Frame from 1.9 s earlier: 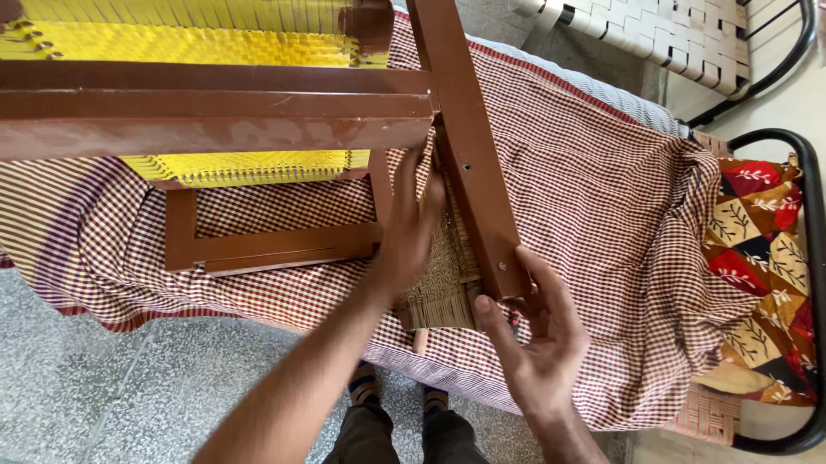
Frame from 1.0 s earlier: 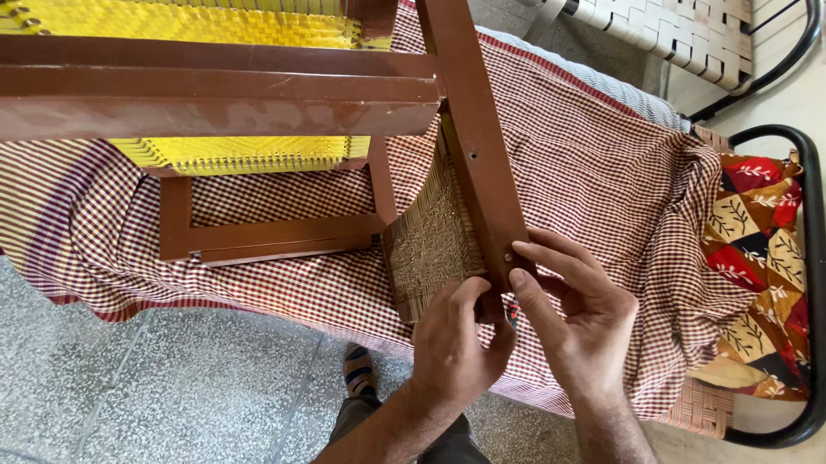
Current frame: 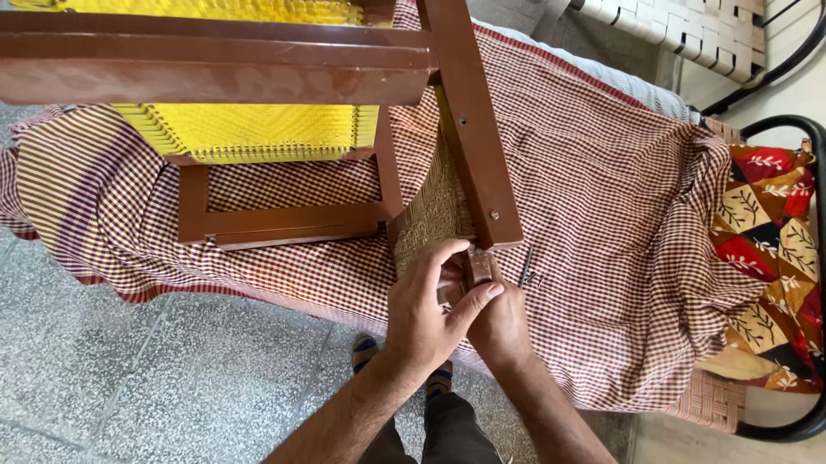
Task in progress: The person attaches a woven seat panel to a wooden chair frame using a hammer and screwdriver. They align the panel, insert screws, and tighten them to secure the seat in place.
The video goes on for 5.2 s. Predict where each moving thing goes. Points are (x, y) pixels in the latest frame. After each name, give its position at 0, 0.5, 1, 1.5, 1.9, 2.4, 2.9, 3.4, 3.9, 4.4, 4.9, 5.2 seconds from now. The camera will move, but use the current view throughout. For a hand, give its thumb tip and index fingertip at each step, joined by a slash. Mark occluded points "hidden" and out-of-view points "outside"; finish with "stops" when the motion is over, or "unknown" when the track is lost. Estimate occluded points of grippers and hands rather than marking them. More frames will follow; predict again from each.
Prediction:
tan woven panel with wooden frame: (436, 219) (428, 204) (423, 206) (424, 206) (423, 206) (424, 206) (417, 214) stops
right hand: (460, 281)/(469, 267) (460, 271)/(468, 257) (469, 272)/(471, 269) (468, 272)/(470, 263) (469, 274)/(471, 266) (463, 280)/(468, 263) (531, 250)/(522, 205) (539, 232)/(501, 202) (492, 227)/(483, 214) (515, 209)/(516, 199) (510, 220)/(516, 206) (508, 218)/(513, 206)

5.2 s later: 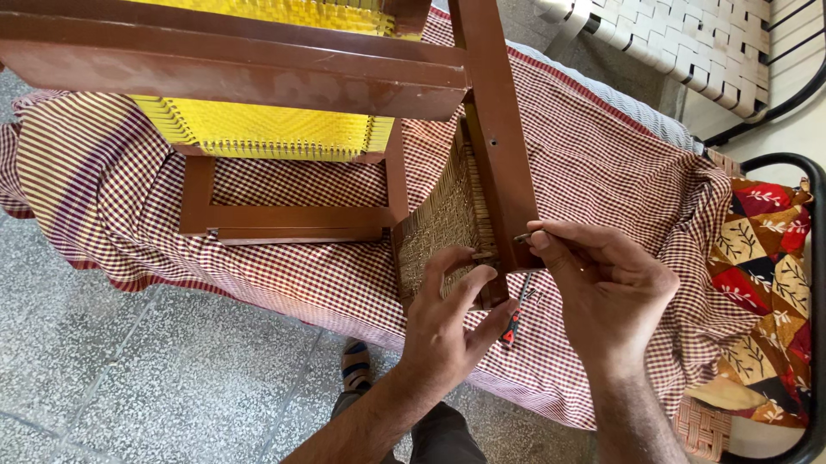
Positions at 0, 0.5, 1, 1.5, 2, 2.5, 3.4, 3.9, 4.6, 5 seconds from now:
small metal screw: (523, 237) (507, 243) (528, 234) (527, 238) (523, 239) stops
left hand: (517, 308)/(491, 273) (520, 311)/(493, 269) (520, 310)/(494, 273) (522, 309)/(496, 274) (524, 306)/(483, 268) (526, 307)/(484, 265) (523, 303)/(481, 259) stops
right hand: (545, 239)/(552, 228) (517, 247)/(520, 239) (551, 235)/(557, 231) (546, 242)/(553, 234) (535, 243)/(541, 233) (531, 244)/(532, 237) (525, 236)/(530, 231) (527, 236)/(527, 231) (528, 241)/(530, 234) (529, 236)/(533, 236)

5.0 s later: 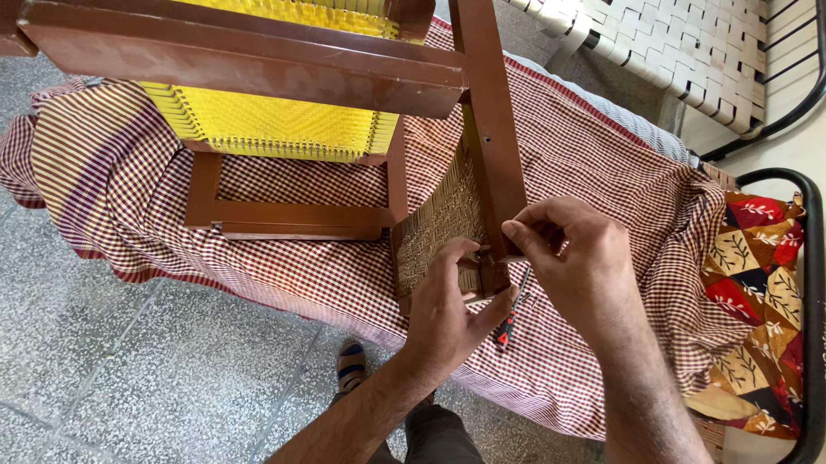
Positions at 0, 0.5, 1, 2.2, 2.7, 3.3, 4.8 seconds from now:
tan woven panel with wooden frame: (443, 224) (439, 225) (464, 242) (486, 241) (489, 242) (475, 244) (454, 263)
small metal screw: (510, 223) (506, 223) (535, 213) (538, 230) (542, 230) (531, 227) (513, 221)
left hand: (517, 291)/(475, 246) (512, 283)/(474, 240) (517, 248)/(475, 223) (521, 250)/(487, 240) (522, 253)/(489, 246) (526, 253)/(489, 245) (514, 286)/(472, 234)
right hand: (521, 228)/(525, 229) (512, 226)/(511, 220) (529, 213)/(514, 207) (521, 234)/(527, 229) (523, 237)/(521, 230) (517, 231)/(521, 220) (505, 223)/(515, 224)

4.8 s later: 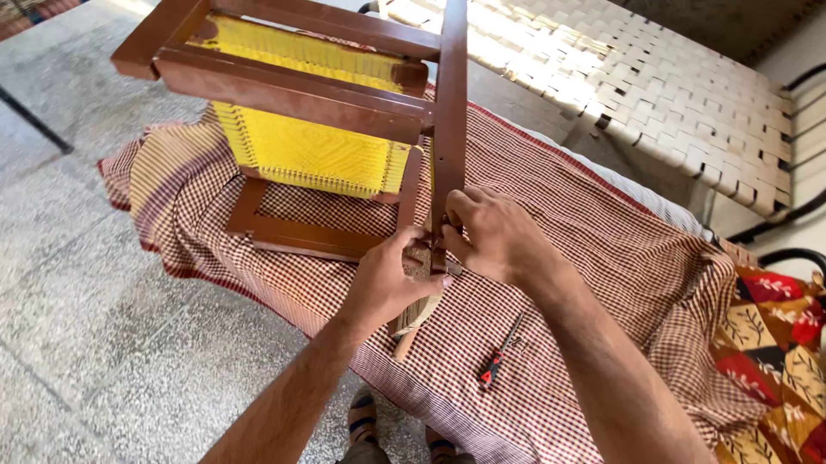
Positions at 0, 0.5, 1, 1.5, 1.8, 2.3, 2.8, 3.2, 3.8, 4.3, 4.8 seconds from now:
tan woven panel with wooden frame: (421, 273) (421, 267) (434, 250) (434, 250) (434, 250) (434, 250) (434, 250) (434, 250) (422, 254) (428, 265) (429, 264)
small metal screw: hidden hidden hidden hidden hidden (526, 352) (543, 278) (486, 183) (454, 169) (457, 175) (449, 166)
left hand: (453, 284)/(428, 241) (451, 284)/(431, 241) (483, 285)/(470, 247) (533, 347)/(540, 335) (503, 341)/(516, 328) (507, 337)/(515, 324) (567, 302)/(567, 280) (403, 193)/(408, 184) (434, 199)/(448, 169) (433, 197)/(450, 190) (427, 197)/(438, 197)
right hand: (448, 229)/(459, 232) (438, 217)/(456, 229) (502, 269)/(515, 258) (575, 373)/(576, 361) (537, 370)/(541, 358) (523, 354)/(528, 351) (549, 264)/(551, 257) (491, 190)/(492, 180) (468, 171)/(473, 164) (471, 178)/(476, 171) (463, 167)/(467, 159)

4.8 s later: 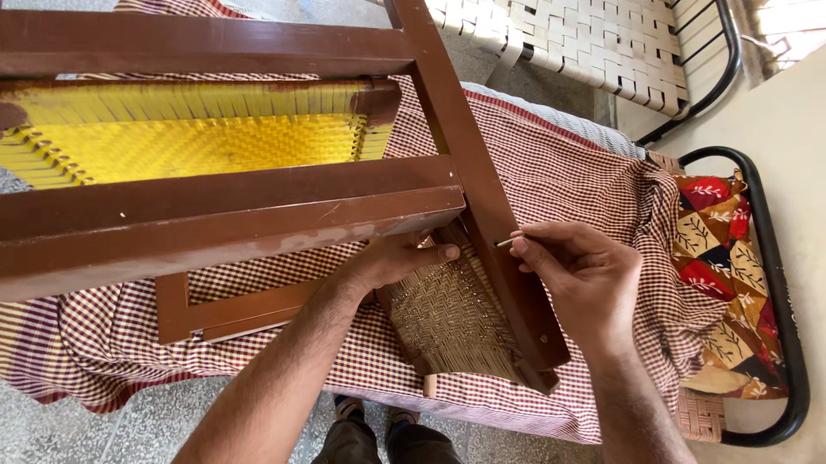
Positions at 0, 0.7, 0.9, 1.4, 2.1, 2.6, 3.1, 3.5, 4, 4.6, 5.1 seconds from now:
left hand: (450, 255)/(433, 225) (455, 250)/(444, 211) (459, 249)/(457, 213) (464, 250)/(459, 204) (461, 248)/(459, 205) (460, 249)/(453, 205) (463, 247)/(450, 198) (471, 269)/(454, 242) (503, 287)/(484, 233) (507, 277)/(495, 228) (509, 281)/(503, 232)
right hand: (525, 242)/(528, 231) (519, 241)/(514, 233) (519, 241)/(516, 234) (503, 250)/(496, 243) (492, 252)/(501, 236) (498, 247)/(507, 239) (497, 246)/(502, 241) (498, 250)/(495, 236) (517, 263)/(506, 241) (519, 255)/(505, 229) (521, 252)/(505, 234)

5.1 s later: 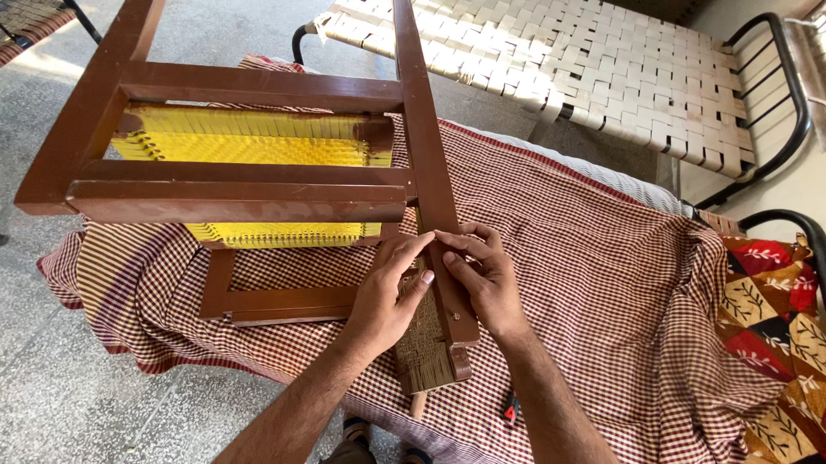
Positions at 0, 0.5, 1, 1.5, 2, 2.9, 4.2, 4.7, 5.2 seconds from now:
small metal screw: (435, 236) (435, 236) (435, 236) (435, 236) (435, 236) hidden (432, 256) (446, 256) (443, 252)
red and black screwdriver: (511, 410) (511, 410) (511, 410) (511, 410) (511, 410) (532, 387) (551, 284) (509, 226) (495, 213)
left hand: (432, 277)/(429, 234) (431, 277)/(426, 234) (431, 278)/(419, 227) (441, 286)/(414, 224) (441, 294)/(437, 258) (517, 400)/(521, 381) (428, 261)/(444, 249) (440, 256)/(449, 244) (436, 252)/(444, 240)
right hand: (448, 255)/(438, 239) (444, 255)/(434, 239) (442, 255)/(434, 237) (444, 251)/(435, 235) (480, 281)/(478, 250) (519, 409)/(531, 402) (579, 287)/(614, 255) (520, 220)/(551, 166) (504, 208)/(532, 142)

